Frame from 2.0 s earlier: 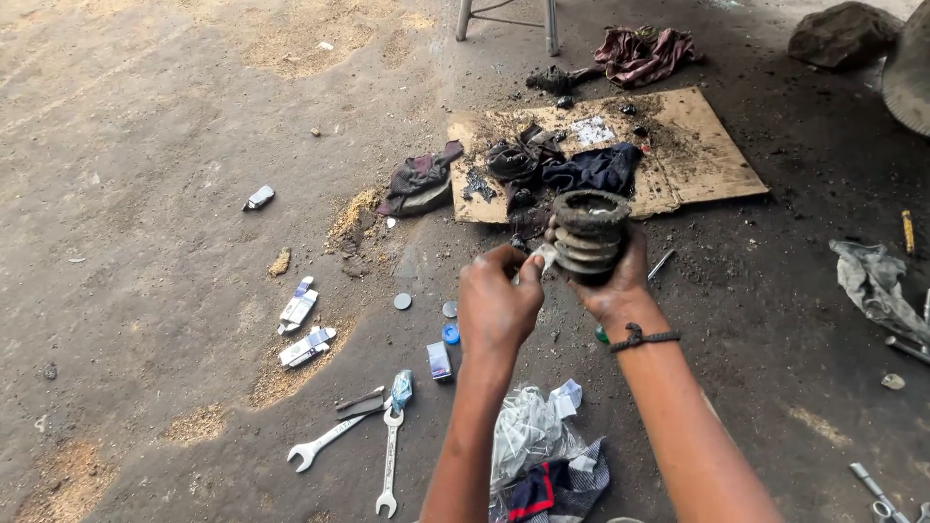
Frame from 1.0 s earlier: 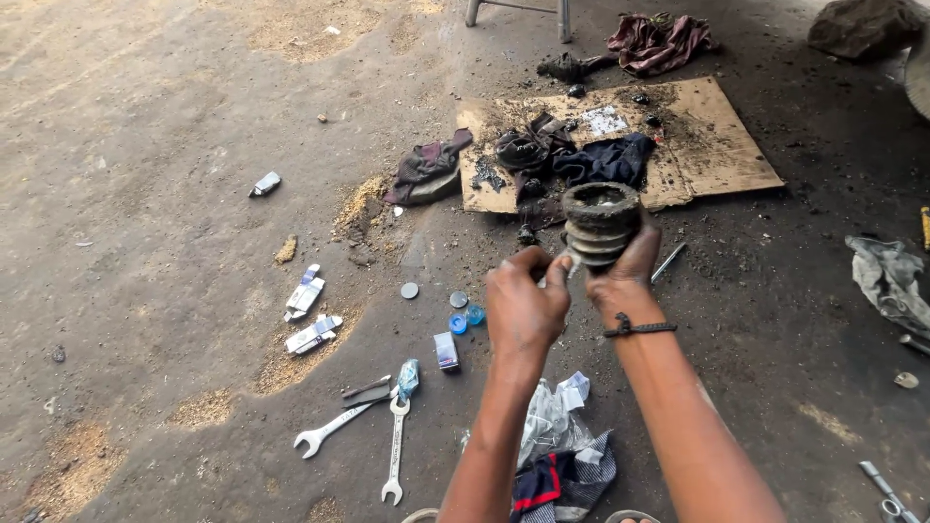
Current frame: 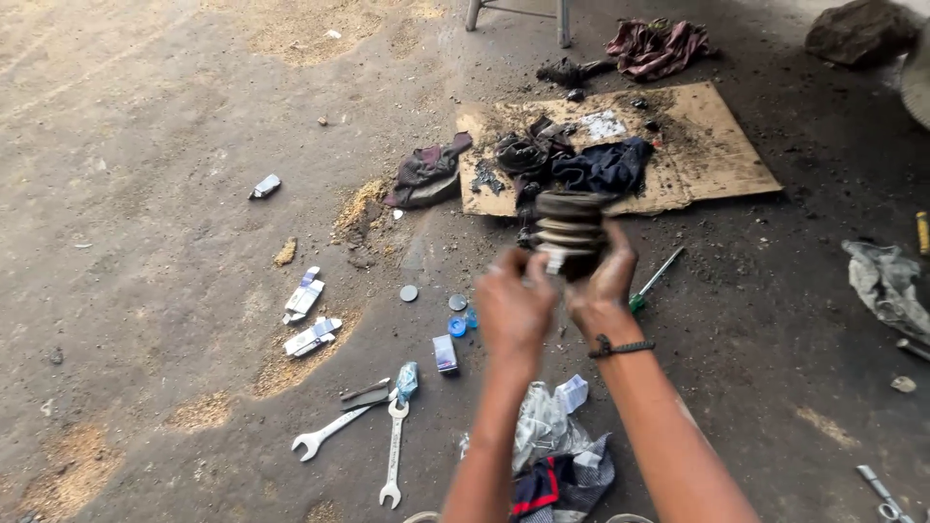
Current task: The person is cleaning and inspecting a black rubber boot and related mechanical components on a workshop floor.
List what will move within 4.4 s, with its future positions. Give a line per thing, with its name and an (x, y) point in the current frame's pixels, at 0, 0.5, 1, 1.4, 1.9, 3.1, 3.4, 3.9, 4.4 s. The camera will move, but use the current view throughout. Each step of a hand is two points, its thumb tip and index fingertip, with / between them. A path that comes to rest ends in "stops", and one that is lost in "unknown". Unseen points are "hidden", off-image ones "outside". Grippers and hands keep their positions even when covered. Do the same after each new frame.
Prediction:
dirty ribbed black rubber boot: (570, 232) (550, 231) (572, 226) (562, 237) (553, 229) (566, 228) (559, 231) (553, 228) (549, 229)
small flat metal blade: (551, 261) (519, 260) (501, 246) (528, 252) (545, 264) (551, 268) (548, 254) (521, 249) hidden
left hand: (546, 249)/(542, 262) (514, 252)/(503, 268) (500, 241)/(501, 259) (522, 241)/(509, 256) (539, 256)/(528, 281) (557, 282)/(541, 265) (543, 271)/(542, 267) (494, 267)/(509, 245) (522, 286)/(532, 250)
right hand: (613, 216)/(586, 208) (577, 228)/(553, 204) (594, 224)/(571, 204) (583, 240)/(564, 214) (567, 245)/(560, 212) (584, 236)/(572, 208) (579, 236)/(565, 209) (572, 234)/(561, 209) (565, 229)/(556, 209)

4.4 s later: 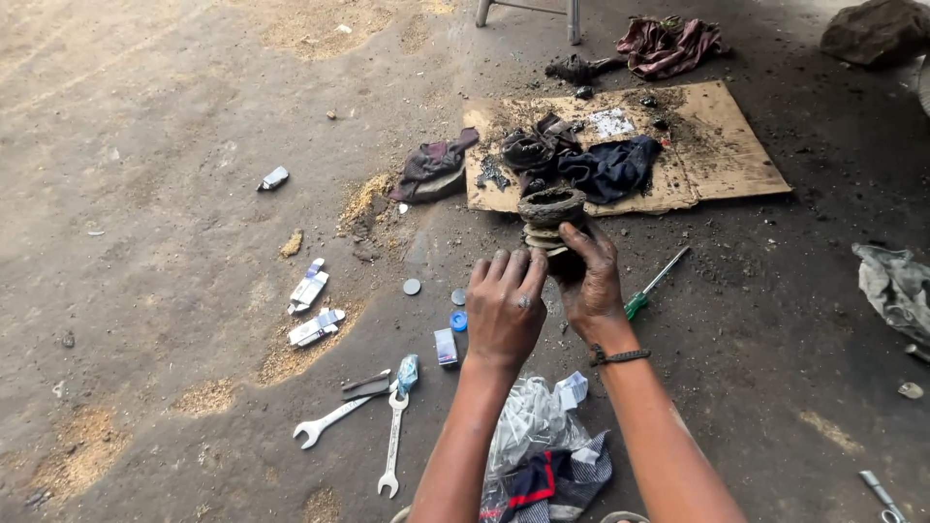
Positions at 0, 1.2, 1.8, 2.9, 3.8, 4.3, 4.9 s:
dirty ribbed black rubber boot: (554, 227) (553, 241) (564, 230) (550, 235) (540, 240) (556, 239) (560, 250)
left hand: (526, 283)/(536, 247) (499, 270)/(515, 250) (493, 268)/(499, 258) (528, 290)/(528, 268) (534, 270)/(528, 263) (536, 286)/(532, 276) (549, 294)/(551, 273)
right hand: (570, 226)/(561, 207) (567, 236)/(551, 221) (583, 225)/(563, 215) (554, 259)/(562, 217) (531, 269)/(558, 221) (533, 263)/(573, 213) (595, 243)/(570, 237)

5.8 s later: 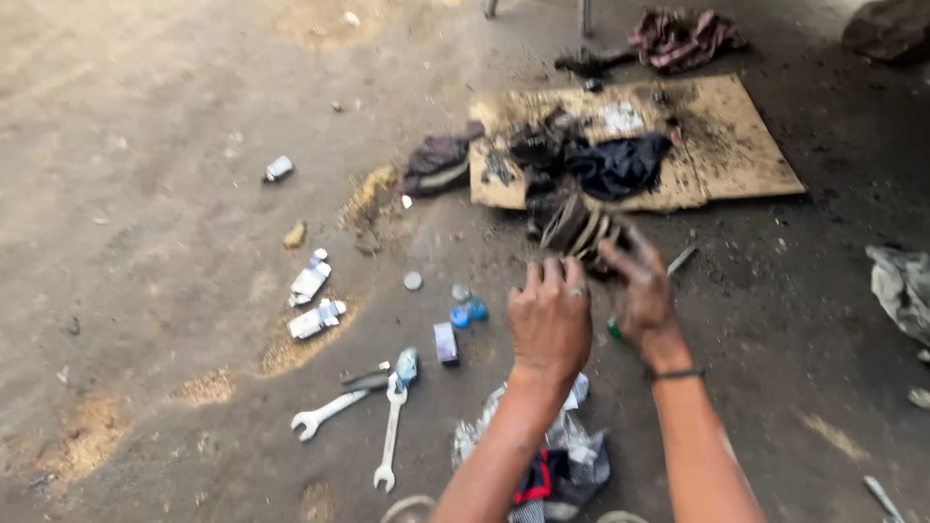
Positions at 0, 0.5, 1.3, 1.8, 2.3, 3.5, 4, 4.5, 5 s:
dirty ribbed black rubber boot: (584, 234) (571, 245) (580, 259) (602, 271) (619, 298) (616, 300) (606, 309) (570, 281) (591, 252)
small flat metal blade: hidden hidden hidden (513, 226) (581, 266) (577, 276) (587, 284) (473, 228) (532, 255)
left hand: (573, 294)/(566, 266) (569, 280)/(561, 249) (570, 283)/(567, 274) (503, 242)/(500, 235) (562, 275)/(565, 259) (552, 277)/(560, 270) (550, 304)/(576, 274) (470, 253)/(466, 223) (566, 306)/(573, 277)
right hand: (602, 242)/(595, 207) (575, 268)/(580, 223) (580, 283)/(588, 239) (637, 270)/(612, 236) (644, 243)/(611, 245) (637, 247)/(598, 261) (627, 240)/(601, 268) (589, 236)/(574, 234) (632, 238)/(618, 232)

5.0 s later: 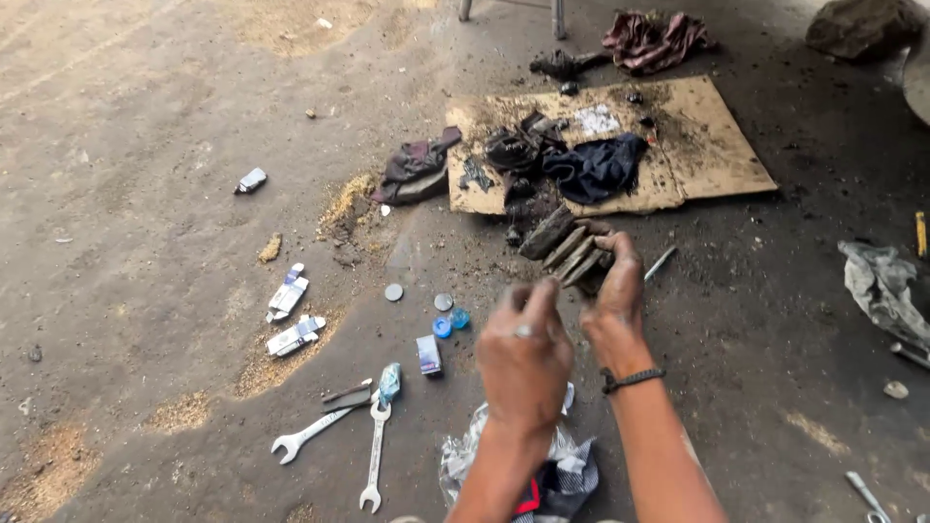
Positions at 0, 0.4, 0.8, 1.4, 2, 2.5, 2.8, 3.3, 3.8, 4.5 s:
dirty ribbed black rubber boot: (567, 250) (575, 254) (574, 260) (576, 261) (574, 258) (578, 272) (582, 250) (534, 255) (546, 252) (567, 239)
small flat metal blade: (507, 257) (568, 283) (579, 296) (580, 299) (578, 297) (595, 283) (593, 288) (555, 281) (552, 285) (561, 286)
left hand: (544, 308)/(549, 278) (552, 319)/(554, 290) (570, 323)/(568, 300) (572, 325)/(567, 311) (576, 322)/(573, 315) (583, 316)/(579, 298) (587, 313)/(580, 306) (548, 304)/(540, 298) (545, 310)/(543, 296) (555, 311)/(554, 301)
right hand: (607, 235)/(593, 228) (613, 232)/(603, 228) (612, 239)/(603, 234) (616, 242)/(607, 240) (626, 236)/(613, 236) (621, 259)/(612, 254) (631, 241)/(614, 235) (573, 246)/(552, 234) (584, 232)/(565, 225) (613, 232)/(601, 216)

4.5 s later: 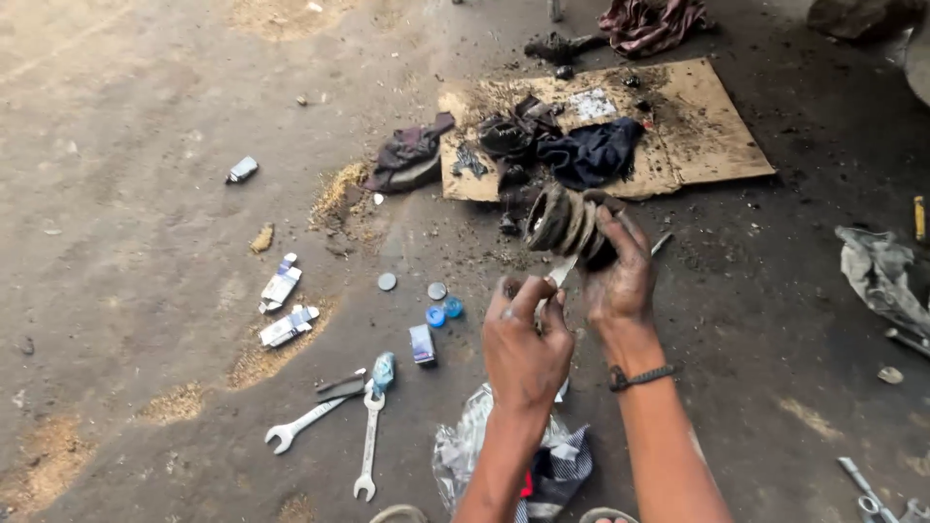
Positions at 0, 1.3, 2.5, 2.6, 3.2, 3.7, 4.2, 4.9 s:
dirty ribbed black rubber boot: (567, 225) (611, 239) (598, 245) (595, 247) (592, 254) (582, 263) (568, 266) (545, 260)
small flat metal blade: (559, 273) (558, 268) (570, 284) (567, 283) (579, 289) (560, 288) (535, 281) (504, 270)
left hand: (553, 299)/(553, 289) (553, 276)/(556, 275) (577, 280)/(561, 290) (573, 279)/(559, 291) (577, 287)/(565, 301) (561, 286)/(553, 311) (530, 280)/(525, 298) (504, 272)/(504, 295)
right hand: (614, 218)/(601, 202) (662, 233)/(617, 211) (633, 253)/(616, 242) (629, 253)/(611, 244) (621, 260)/(607, 258) (610, 263)/(596, 256) (596, 265)/(584, 243) (532, 314)/(534, 269)

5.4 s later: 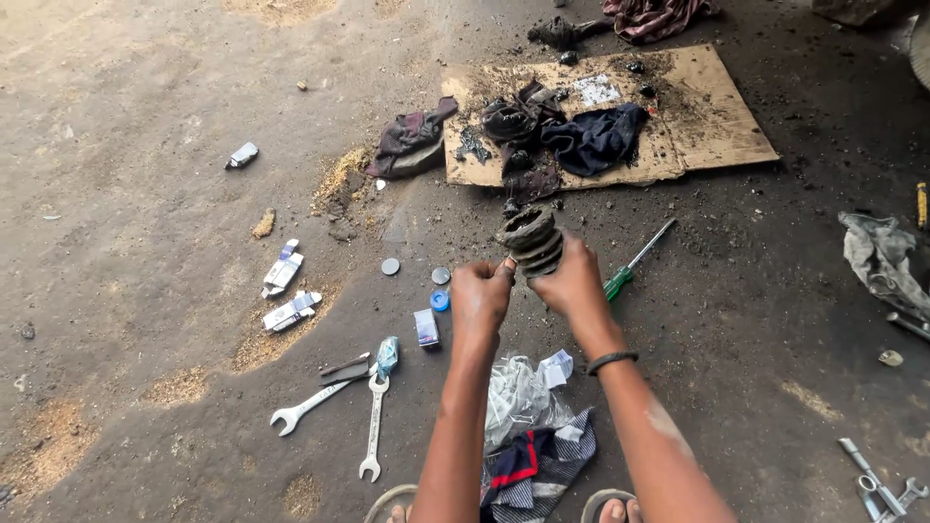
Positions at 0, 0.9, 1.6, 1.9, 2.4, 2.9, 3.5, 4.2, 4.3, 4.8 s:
dirty ribbed black rubber boot: (532, 241) (535, 257) (534, 293) (536, 291) (538, 297) (535, 295) (529, 287) (518, 290) stops
left hand: (511, 259)/(506, 284) (504, 262)/(503, 253) (507, 302)/(505, 304) (504, 297)/(501, 299) (505, 286)/(501, 289) (502, 315)/(500, 316) (508, 311)/(505, 313) (490, 298)/(485, 301) (494, 303)/(489, 306) (479, 281)/(475, 283)
right hand: (529, 270)/(539, 241) (542, 296)/(556, 273) (564, 294)/(555, 267) (533, 322)/(529, 267) (536, 310)/(529, 276) (534, 292)/(531, 273) (525, 281)/(532, 266) (504, 275)/(524, 259) stops

